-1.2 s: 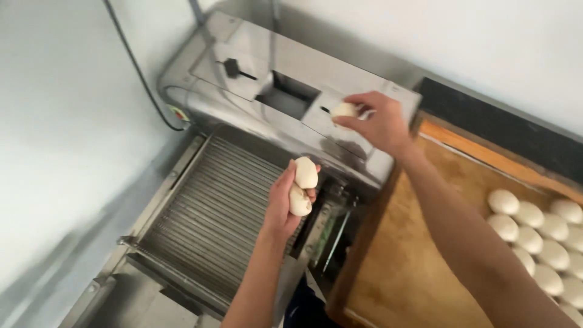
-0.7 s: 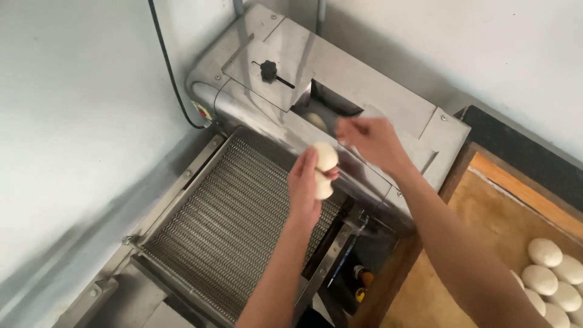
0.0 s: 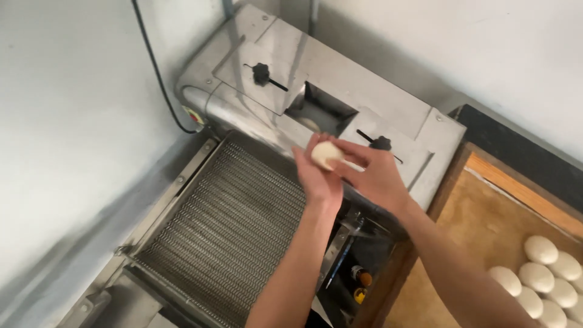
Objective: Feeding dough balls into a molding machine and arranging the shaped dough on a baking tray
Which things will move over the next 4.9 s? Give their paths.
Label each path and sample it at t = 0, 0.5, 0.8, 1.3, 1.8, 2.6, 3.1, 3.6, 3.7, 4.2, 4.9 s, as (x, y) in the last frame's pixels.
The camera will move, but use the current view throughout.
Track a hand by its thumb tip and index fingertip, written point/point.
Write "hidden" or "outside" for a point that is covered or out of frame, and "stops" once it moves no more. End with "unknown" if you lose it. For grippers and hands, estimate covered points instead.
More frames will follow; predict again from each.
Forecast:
round dough ball: (326, 155) (316, 126) hidden hidden hidden hidden hidden hidden hidden hidden hidden
round dough ball: (504, 282) (504, 282) (504, 282) (480, 280) (416, 249) (309, 198) (319, 175) (321, 112) (306, 118) hidden hidden
round dough ball: (540, 250) (540, 250) (540, 250) (540, 250) (545, 255) (312, 167) (309, 115) hidden hidden hidden hidden
round dough ball: hidden hidden outside outside outside (309, 122) hidden hidden hidden hidden hidden
left hand: (293, 149)/(322, 134) (351, 185)/(367, 176) (506, 271)/(484, 250) (504, 292)/(480, 263) (550, 269)/(536, 246) (297, 163)/(313, 160) (275, 159)/(317, 148) (282, 151)/(301, 135) (277, 174)/(297, 154) outside outside
right hand: (332, 157)/(338, 136) (369, 115)/(366, 104) (565, 214)/(569, 204) outside outside (319, 115)/(320, 108) (314, 112)/(315, 96) (312, 122)/(317, 101) (309, 113)/(315, 96) (298, 230)/(296, 223) outside

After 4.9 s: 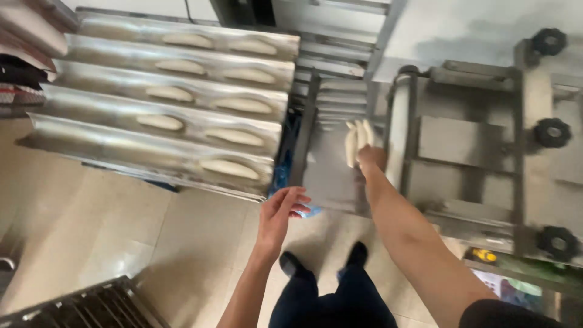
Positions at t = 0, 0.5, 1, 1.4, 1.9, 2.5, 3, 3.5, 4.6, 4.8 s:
elongated dough roll: (367, 135) (336, 85) (128, 33) (110, 28) stops
elongated dough roll: hidden hidden hidden hidden (369, 136) (336, 108) (109, 52) (94, 50) stops
elongated dough roll: hidden hidden hidden hidden hidden hidden hidden hidden (181, 38) (87, 43)
left hand: (295, 188)/(305, 190) (278, 74)/(286, 87) (119, 25)/(125, 26) (100, 21)/(96, 21) (210, 40)/(213, 38) (258, 68)/(265, 68) (96, 39)/(103, 44) (86, 35)/(78, 36) (206, 43)/(223, 58) (141, 63)/(148, 65)
right hand: (364, 144)/(368, 148) (329, 82)/(337, 74) (125, 30)/(130, 22) (137, 18)/(139, 14) (370, 146)/(371, 149) (326, 98)/(338, 96) (102, 52)/(108, 44) (251, 49)/(255, 56) (240, 83)/(252, 65) (147, 73)/(153, 63)

